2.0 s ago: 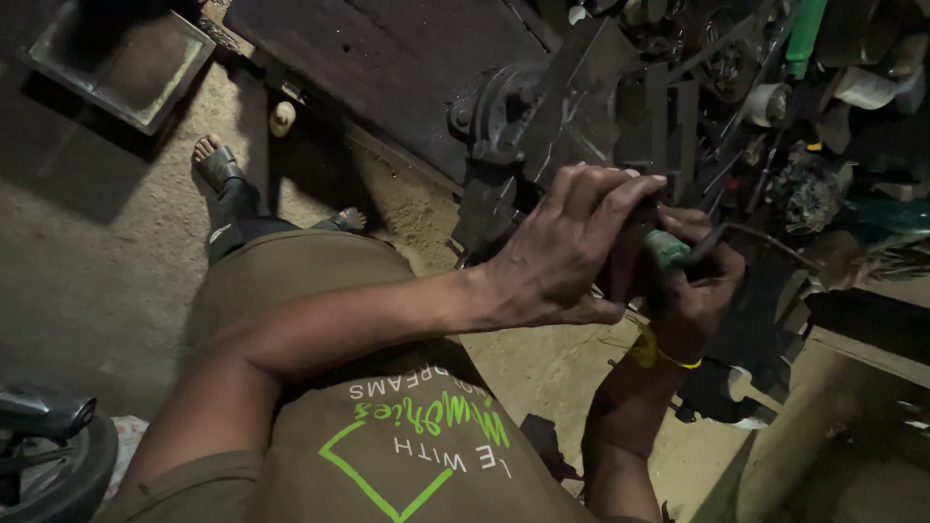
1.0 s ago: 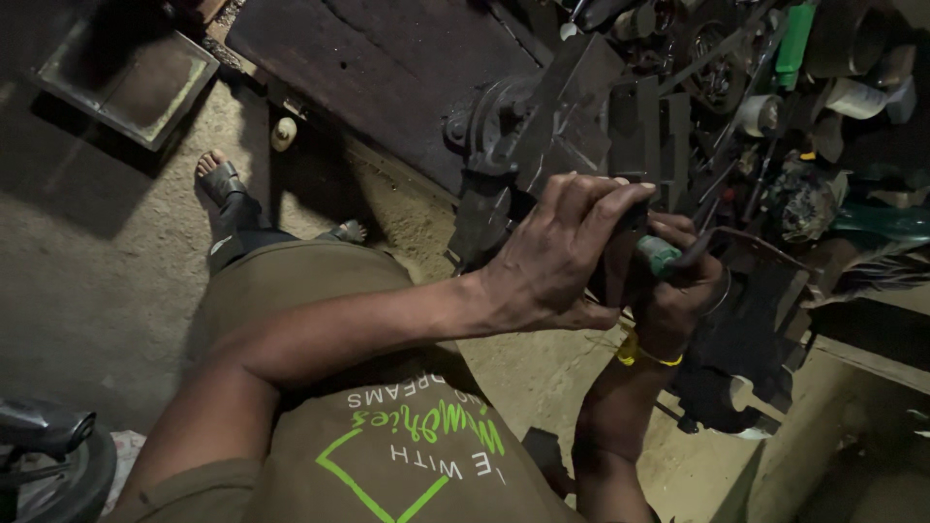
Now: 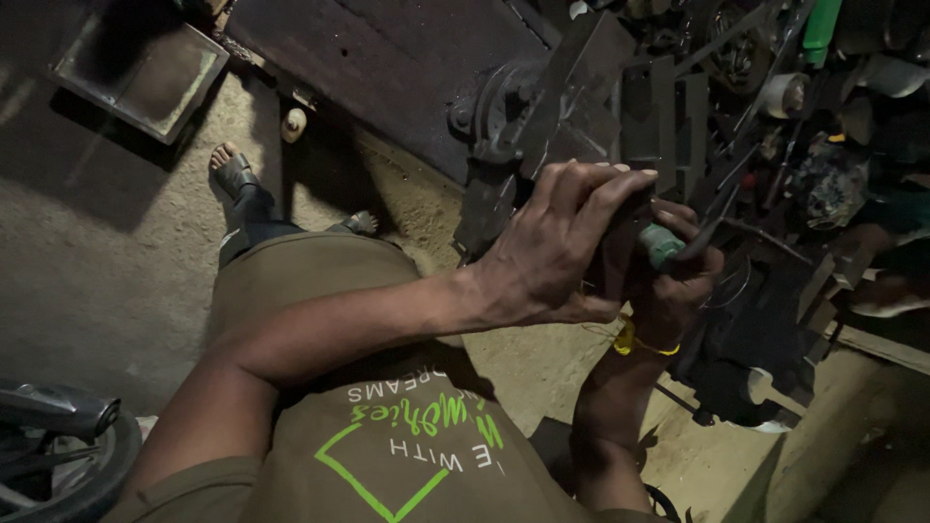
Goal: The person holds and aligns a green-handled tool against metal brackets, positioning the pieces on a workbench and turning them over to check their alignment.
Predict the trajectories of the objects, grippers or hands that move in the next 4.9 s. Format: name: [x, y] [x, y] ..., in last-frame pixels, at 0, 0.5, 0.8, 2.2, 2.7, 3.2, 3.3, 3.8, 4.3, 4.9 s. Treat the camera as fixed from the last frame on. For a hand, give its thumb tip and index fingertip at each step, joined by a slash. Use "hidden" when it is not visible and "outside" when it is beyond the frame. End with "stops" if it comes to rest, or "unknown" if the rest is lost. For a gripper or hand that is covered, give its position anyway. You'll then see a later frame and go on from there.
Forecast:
green-handled trowel-like tool: [661, 245] [657, 246] [658, 246] [645, 201] [617, 218] [596, 219] [605, 219] [615, 223] [620, 231] [543, 195]
rusty metal bracket block: [618, 251] [613, 252] [616, 250] [594, 229] [568, 215] [561, 209] [564, 205] [567, 209] [551, 219] [470, 192]
left hand: [622, 313]/[640, 174] [621, 317]/[639, 174] [618, 305]/[643, 175] [584, 315]/[590, 184] [515, 276]/[548, 151] [502, 267]/[548, 138] [501, 265]/[546, 134] [504, 272]/[542, 130] [488, 280]/[517, 145] [594, 167]/[606, 69]
right hand: [648, 263]/[660, 218] [643, 257]/[655, 217] [642, 254]/[658, 214] [659, 220]/[667, 192] [633, 224]/[642, 204] [614, 229]/[623, 210] [611, 230]/[627, 207] [630, 246]/[657, 216] [646, 258]/[658, 219] [557, 224]/[563, 180]

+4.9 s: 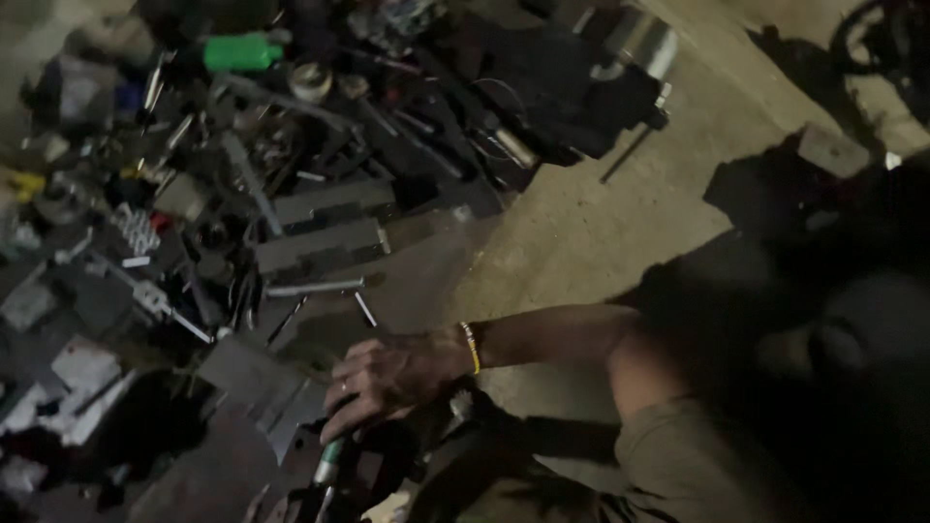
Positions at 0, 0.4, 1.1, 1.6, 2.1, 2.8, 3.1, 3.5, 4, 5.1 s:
green-handled trowel-like tool: [331, 455] [323, 423] [302, 336] [282, 350] [289, 352] [312, 311] [307, 344] [313, 370] [358, 315] [380, 282]
rusty metal bracket block: [334, 479] [346, 434] [297, 367] [270, 388] [272, 385] [283, 385] [290, 370] [317, 375] [339, 355] [348, 334]
left hand: [350, 357]/[281, 327] [404, 333]/[347, 279] [319, 403]/[205, 356] [314, 434]/[187, 394] [308, 442]/[203, 391] [326, 426]/[212, 395] [341, 413]/[229, 385] [357, 404]/[254, 377] [370, 378]/[254, 367] [360, 369]/[248, 365]
right hand: [367, 432]/[323, 438] [358, 411]/[318, 407] [350, 322]/[294, 321] [317, 336]/[281, 325] [324, 334]/[290, 329] [334, 320]/[305, 303] [326, 325]/[293, 322] [343, 356]/[301, 357] [361, 332]/[337, 311] [378, 291]/[356, 274]

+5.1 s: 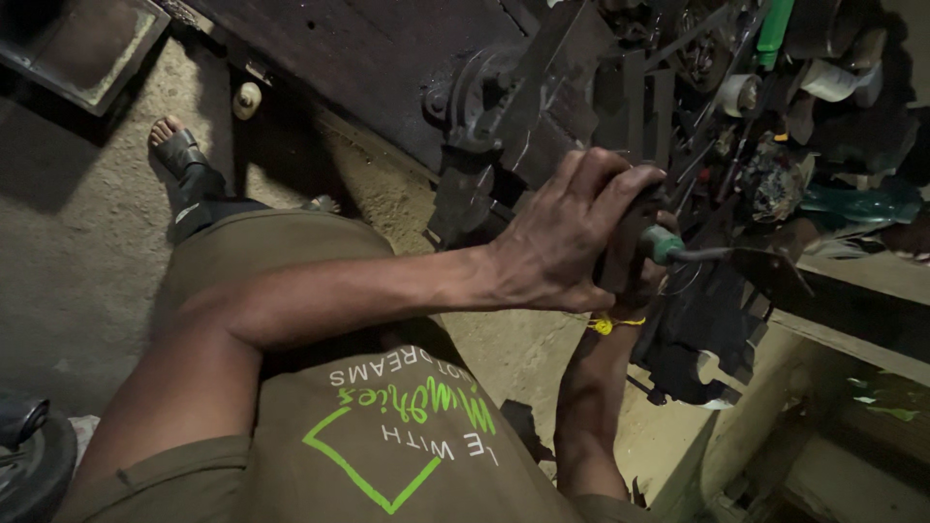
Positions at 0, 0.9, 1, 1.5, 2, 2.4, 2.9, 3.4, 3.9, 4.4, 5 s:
green-handled trowel-like tool: [663, 245] [652, 255] [654, 256] [624, 254] [591, 227] [585, 192] [609, 191] [668, 257] [674, 239] [856, 189] outside
rusty metal bracket block: [628, 240] [616, 245] [618, 247] [608, 244] [605, 228] [603, 209] [645, 220] [679, 227] [689, 210] [881, 167] outside
left hand: [626, 287]/[653, 171] [604, 303]/[641, 175] [607, 304]/[644, 174] [589, 297]/[622, 183] [564, 255]/[577, 161] [526, 210]/[593, 125] [578, 263]/[615, 242] [614, 232]/[680, 224] [643, 199]/[696, 207] [883, 174]/outside outside
right hand: [659, 250]/[656, 207] [638, 254]/[648, 216] [639, 260]/[647, 217] [676, 265]/[658, 233] [625, 258]/[698, 222] [636, 239]/[653, 216] [642, 249]/[664, 228] [638, 294]/[733, 255] [625, 278]/[734, 238] [733, 261]/[802, 230] [698, 181]/[736, 152]

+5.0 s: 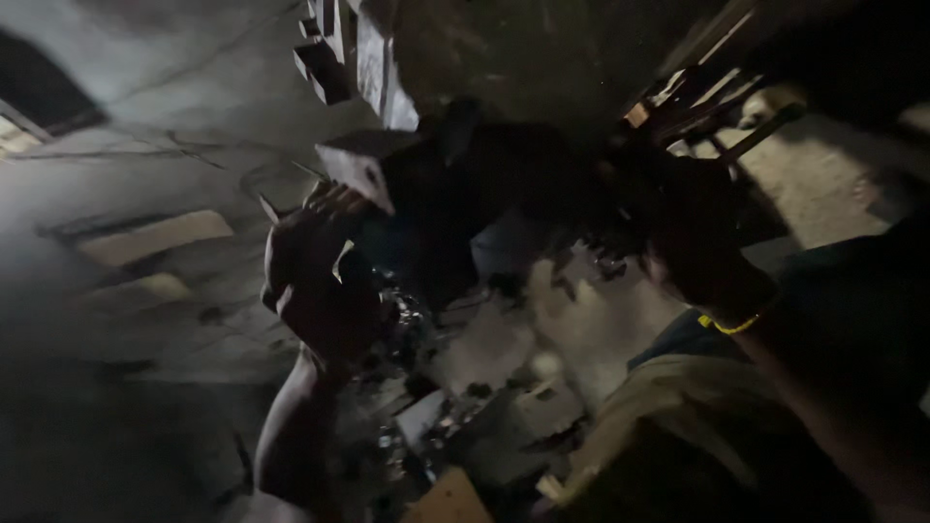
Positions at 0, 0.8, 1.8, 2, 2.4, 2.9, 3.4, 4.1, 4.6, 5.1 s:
green-handled trowel-like tool: [381, 240] [408, 261] [387, 236] [381, 209] [429, 189] [519, 223] [580, 273] [610, 262] [589, 287] [585, 304]
rusty metal bracket block: [407, 203] [430, 221] [409, 204] [405, 193] [484, 240] [511, 267] [569, 294] [594, 273] [570, 294] [563, 305]
left hand: [365, 240]/[360, 204] [367, 244]/[364, 228] [393, 234]/[381, 217] [402, 244]/[383, 216] [469, 256]/[454, 214] [549, 369]/[453, 280] [593, 348]/[539, 267] [587, 315]/[537, 250] [551, 345]/[511, 315] [542, 355]/[517, 329]
right hand: [627, 207]/[613, 163] [645, 236]/[636, 199] [591, 293]/[600, 210] [503, 328]/[499, 244] [512, 331]/[511, 218] [586, 348]/[538, 284] [611, 349]/[575, 340] [612, 306]/[680, 216] [658, 256]/[653, 227] [653, 281]/[644, 248]

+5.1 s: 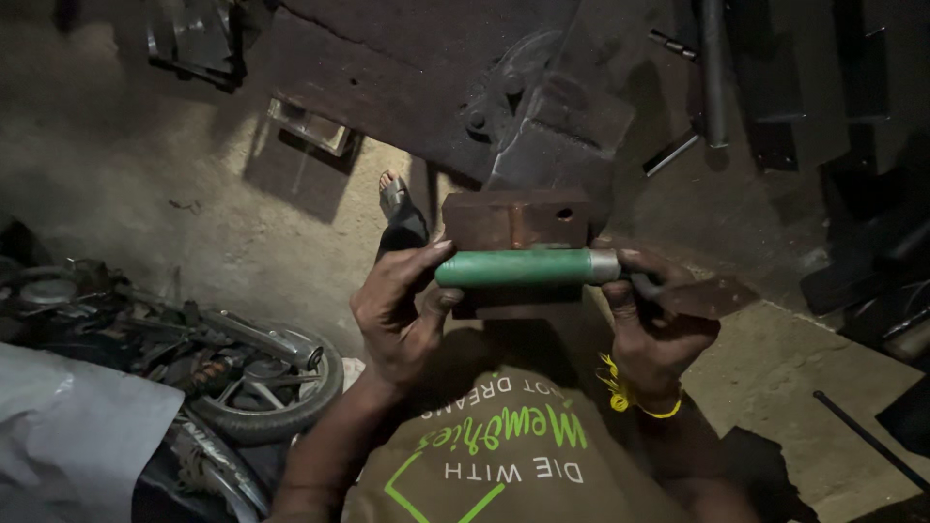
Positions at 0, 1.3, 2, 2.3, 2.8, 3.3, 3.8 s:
green-handled trowel-like tool: [549, 267] [544, 245] [645, 263] [667, 260] [707, 258] [713, 257] [726, 253]
rusty metal bracket block: [516, 251] [534, 244] [622, 252] [625, 240] [638, 236] [635, 242] [652, 241]
left hand: [461, 286]/[442, 245] [522, 309]/[469, 188] [599, 313]/[639, 187] [633, 297]/[647, 176] [641, 298]/[663, 178] [645, 299]/[664, 171] [625, 294]/[675, 173]
right hand: [611, 279]/[630, 256] [532, 286]/[545, 260] [642, 291]/[670, 260] [666, 259]/[687, 248] [710, 246]/[723, 243] [716, 246]/[738, 241] [721, 276]/[755, 249]

